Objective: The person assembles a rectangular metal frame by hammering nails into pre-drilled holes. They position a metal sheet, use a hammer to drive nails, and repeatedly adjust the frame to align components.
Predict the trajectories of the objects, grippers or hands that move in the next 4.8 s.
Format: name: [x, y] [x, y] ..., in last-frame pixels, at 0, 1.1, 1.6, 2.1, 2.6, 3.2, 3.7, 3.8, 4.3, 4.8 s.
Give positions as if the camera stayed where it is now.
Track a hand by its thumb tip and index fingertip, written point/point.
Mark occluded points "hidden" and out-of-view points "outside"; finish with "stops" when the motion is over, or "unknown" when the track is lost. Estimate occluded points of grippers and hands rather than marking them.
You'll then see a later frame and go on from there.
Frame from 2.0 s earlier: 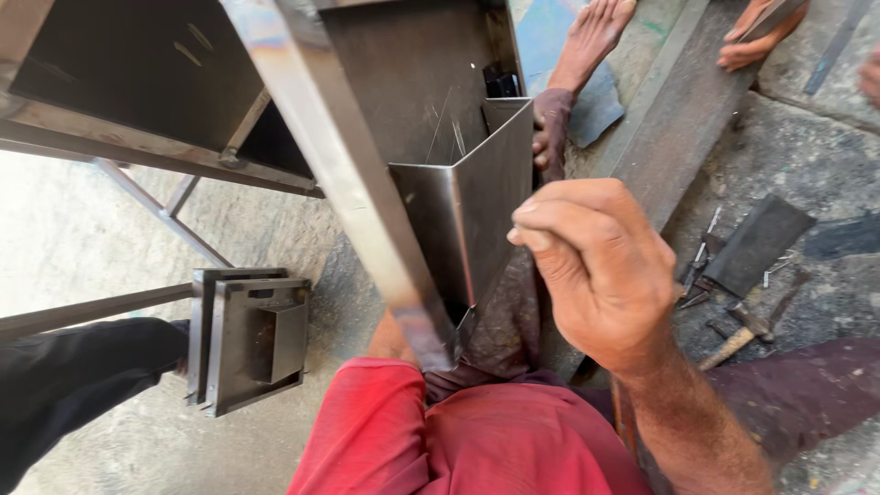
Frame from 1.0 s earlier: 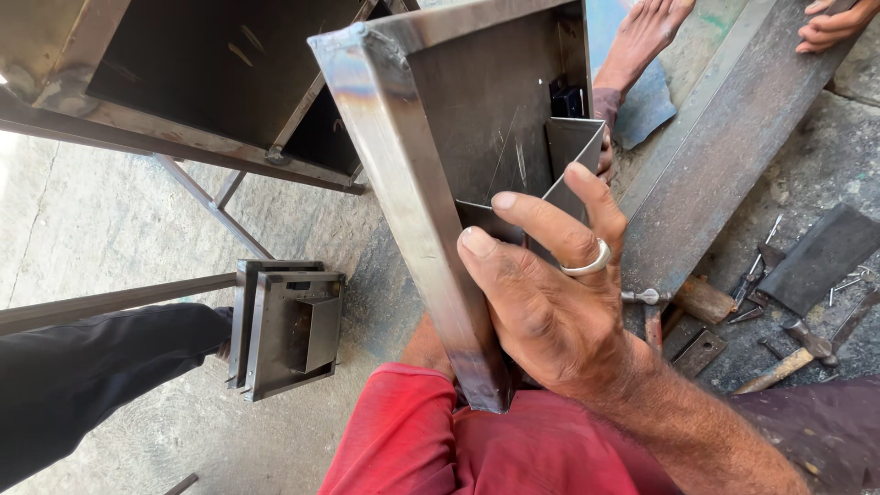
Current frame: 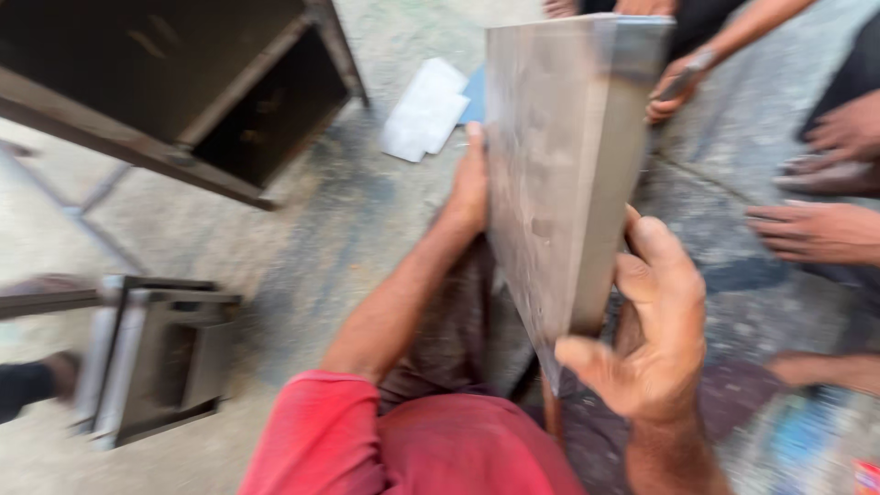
rectangular steel panel with folded frame: [564, 193] [558, 210] [559, 210] [563, 200] stops
ball-peen hammer with reddish handle: [553, 410] [553, 410] [553, 410] [553, 410] [553, 410] [553, 410] [553, 410] [553, 410] [553, 410] [593, 395]
right hand: [567, 342]/[654, 226] [633, 275]/[635, 229] [635, 270]/[636, 228] [638, 226]/[643, 209] [648, 228]/[642, 213] [651, 222]/[643, 214] [651, 217]/[643, 212] [651, 217]/[643, 213] [657, 233]/[638, 227] [579, 412]/[582, 403]

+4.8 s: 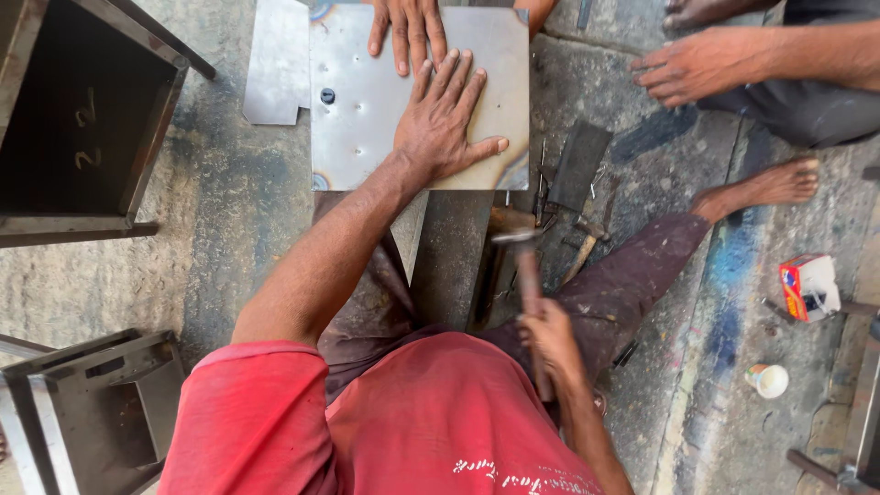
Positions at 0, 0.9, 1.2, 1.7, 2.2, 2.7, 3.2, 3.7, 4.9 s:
ball-peen hammer with reddish handle: [529, 292] [545, 164] [762, 191] [691, 169] [532, 170] [548, 164] [604, 128] [740, 123] [607, 116]
right hand: [522, 312]/[523, 302] [564, 211]/[576, 170] [647, 222]/[678, 186] [627, 209]/[646, 188] [565, 190]/[584, 183] [567, 204]/[588, 208] [609, 198]/[630, 205] [645, 200]/[657, 191] [600, 202]/[617, 206]

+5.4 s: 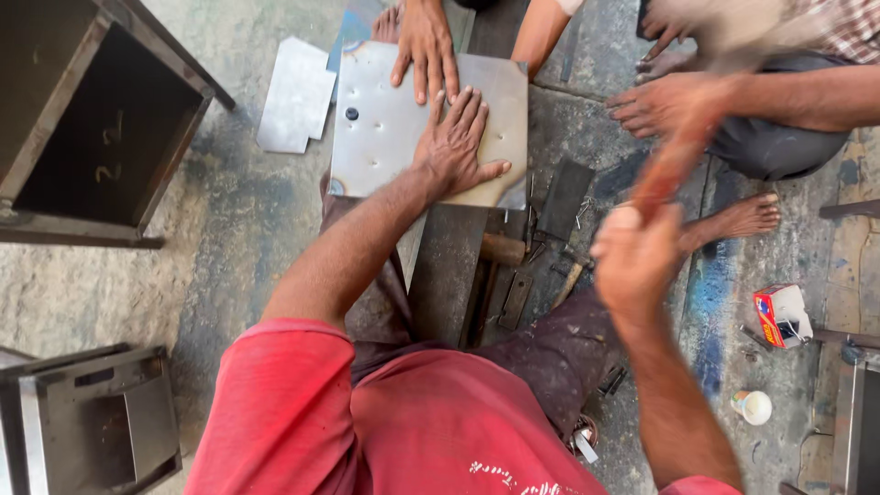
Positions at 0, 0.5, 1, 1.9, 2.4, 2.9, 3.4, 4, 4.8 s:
rectangular steel panel with folded frame: [429, 125] [428, 125] [426, 121] [426, 128] [433, 128] [365, 177] [386, 146] [452, 207] [424, 202]
ball-peen hammer with reddish handle: [677, 151] [547, 179] [550, 181] [492, 317] [492, 317] [492, 317] [506, 327] [557, 316] [541, 285]
left hand: [508, 165]/[481, 101] [507, 168]/[481, 104] [511, 164]/[485, 100] [473, 134]/[473, 115] [467, 56]/[452, 27] [293, 160]/[263, 122] [357, 151]/[336, 144] [443, 193]/[437, 183] [395, 193]/[400, 185]
right hand: [594, 209]/[604, 217] [559, 222]/[582, 228] [557, 226]/[575, 242] [520, 238]/[511, 232] [502, 224]/[498, 207] [470, 284]/[475, 251] [487, 353]/[489, 338] [547, 306]/[558, 297] [583, 388]/[588, 380]

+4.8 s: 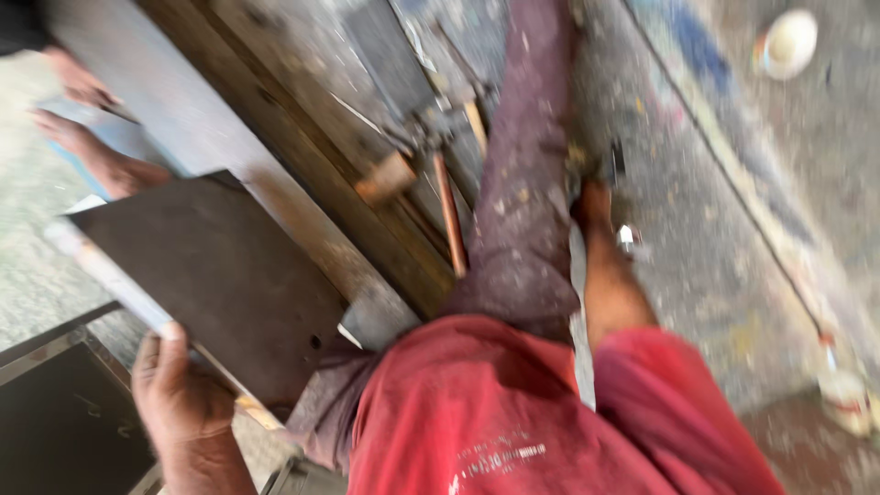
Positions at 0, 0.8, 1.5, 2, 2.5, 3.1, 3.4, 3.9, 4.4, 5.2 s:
rectangular steel panel with folded frame: [213, 289] [292, 314] [275, 325] [290, 308] [306, 287] [306, 289] [310, 290] [305, 295] [303, 296] [291, 306]
small metal hinge strip with pin: hidden [477, 147] [283, 342] [293, 326] [170, 312] [268, 205] hidden hidden hidden hidden
left hand: [170, 329]/[173, 309] [267, 313]/[276, 292] [208, 349]/[272, 328] [307, 333]/[301, 319] [195, 314]/[198, 306] [283, 221]/[269, 195] [269, 223]/[255, 197] [260, 237]/[241, 207] [260, 240]/[243, 211] [213, 255]/[232, 220]
right hand: [576, 190]/[577, 176] [487, 183]/[491, 170] [317, 331]/[305, 326] [300, 332]/[277, 313] [327, 320]/[308, 243] [334, 327]/[309, 258] [337, 334]/[316, 262] [335, 342]/[311, 270] [332, 345]/[308, 272] [327, 350]/[302, 278]

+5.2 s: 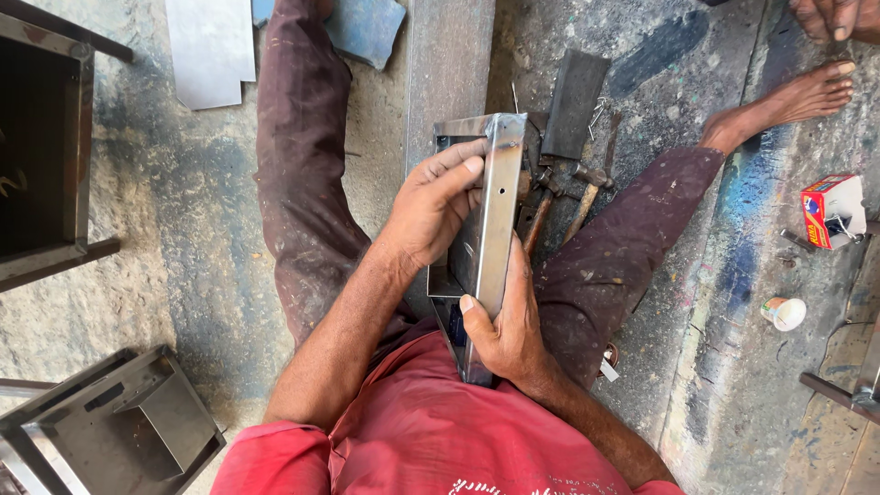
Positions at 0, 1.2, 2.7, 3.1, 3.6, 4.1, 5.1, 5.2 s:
ball-peen hammer with reddish handle: [539, 220] [539, 220] [539, 220] [539, 220] [540, 223] [624, 231] [654, 178] [636, 202]
left hand: [475, 162]/[498, 148] [487, 173]/[496, 151] [480, 173]/[488, 147] [505, 206]/[477, 152] [510, 189]/[492, 136] [513, 200]/[493, 133] [523, 226]/[512, 139] [526, 224]/[513, 137]
right hand: [470, 301]/[512, 235] [466, 311]/[508, 244] [461, 310]/[506, 242] [498, 289]/[505, 236] [516, 222]/[522, 219] [614, 225]/[626, 211] [637, 200]/[650, 158] [634, 201]/[650, 162]

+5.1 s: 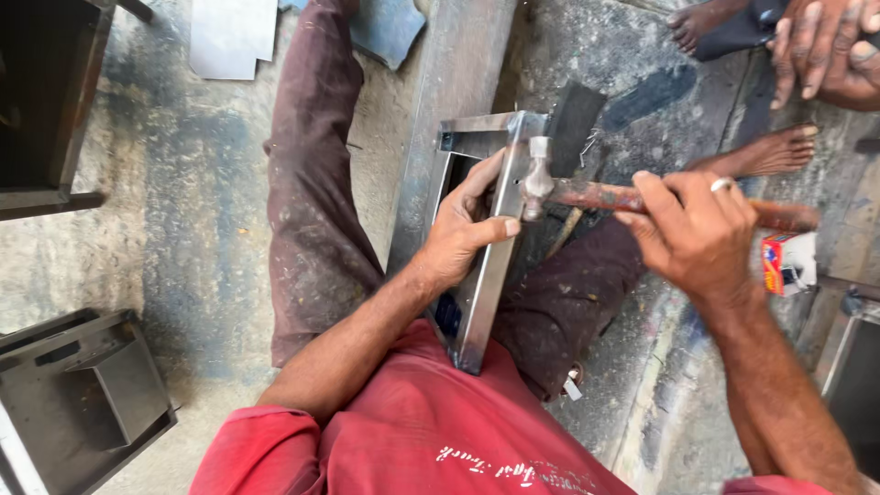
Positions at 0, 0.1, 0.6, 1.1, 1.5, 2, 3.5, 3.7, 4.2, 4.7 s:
rectangular steel panel with folded frame: [488, 241] [485, 240] [468, 234] [468, 235] [466, 233] [469, 232] [471, 238] [468, 237] [469, 237] [485, 246]
ball-peen hammer with reddish handle: [633, 201] [615, 220] [630, 163] [606, 152] [610, 178] [617, 171] [645, 125] [618, 134] [661, 147] [536, 229]
left hand: [514, 228]/[513, 150] [517, 227]/[514, 149] [490, 221]/[492, 140] [490, 221]/[496, 144] [481, 220]/[499, 149] [484, 220]/[496, 141] [494, 190]/[503, 138] [488, 191]/[500, 138] [491, 185]/[498, 138] [511, 181]/[519, 147]
right hand: [616, 219]/[631, 183] [613, 219]/[630, 186] [620, 194]/[625, 142] [615, 191]/[616, 129] [583, 209]/[622, 167] [600, 206]/[632, 163] [647, 173]/[659, 107] [641, 161]/[638, 93] [642, 192]/[653, 140] [491, 264]/[559, 208]

